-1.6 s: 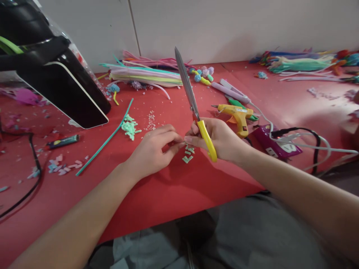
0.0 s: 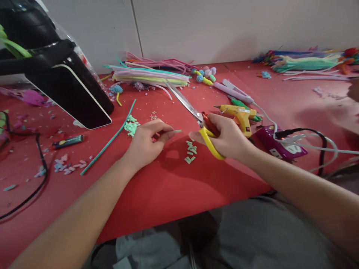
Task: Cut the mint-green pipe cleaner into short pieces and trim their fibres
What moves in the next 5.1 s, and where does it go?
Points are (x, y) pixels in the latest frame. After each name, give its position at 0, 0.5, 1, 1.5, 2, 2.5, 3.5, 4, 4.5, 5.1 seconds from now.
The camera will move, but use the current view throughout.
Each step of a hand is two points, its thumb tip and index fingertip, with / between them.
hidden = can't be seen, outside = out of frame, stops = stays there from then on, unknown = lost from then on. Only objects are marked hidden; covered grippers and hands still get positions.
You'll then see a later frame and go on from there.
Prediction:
yellow-handled scissors: (200, 118) (202, 127) (199, 130) stops
short mint-green pipe cleaner piece: (179, 132) (165, 122) (164, 122) (167, 117) (167, 117) (167, 114) (164, 123) stops
left hand: (173, 133)/(173, 136) (162, 123)/(161, 132) (161, 122)/(159, 133) (164, 120)/(167, 129) (165, 120)/(167, 129) (164, 117)/(165, 128) (162, 119)/(158, 132) (163, 119)/(161, 132) stops
right hand: (188, 139)/(212, 133) (196, 142)/(219, 136) (195, 142)/(218, 137) (195, 142)/(219, 137) (194, 140)/(217, 139) (201, 136)/(215, 139) (197, 141)/(219, 137) stops

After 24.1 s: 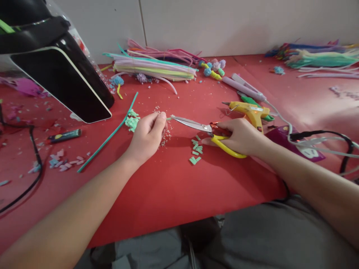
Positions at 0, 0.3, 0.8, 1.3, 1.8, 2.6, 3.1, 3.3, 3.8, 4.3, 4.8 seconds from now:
yellow-handled scissors: (208, 129) (206, 129) (208, 126) (210, 119) (213, 115) (209, 121) (211, 111) (206, 114) (210, 111) (212, 111) (214, 109)
short mint-green pipe cleaner piece: (169, 119) (169, 119) (148, 116) hidden hidden hidden hidden hidden hidden hidden hidden
short mint-green pipe cleaner piece: hidden hidden hidden hidden hidden (173, 126) (194, 133) (196, 137) stops
left hand: (167, 112)/(162, 131) (167, 113)/(162, 131) (144, 114)/(139, 130) (168, 125)/(165, 130) (197, 135)/(197, 137) (174, 127)/(174, 126) (194, 135)/(193, 135) (196, 139)/(198, 140) (194, 139)/(194, 142) (193, 138)/(194, 140) (192, 137)/(193, 139)
right hand: (201, 141)/(227, 137) (200, 141)/(228, 137) (201, 139)/(227, 136) (201, 133)/(229, 132) (204, 127)/(228, 131) (201, 136)/(224, 136) (199, 134)/(210, 146) (195, 138)/(203, 148) (197, 139)/(207, 148) stops

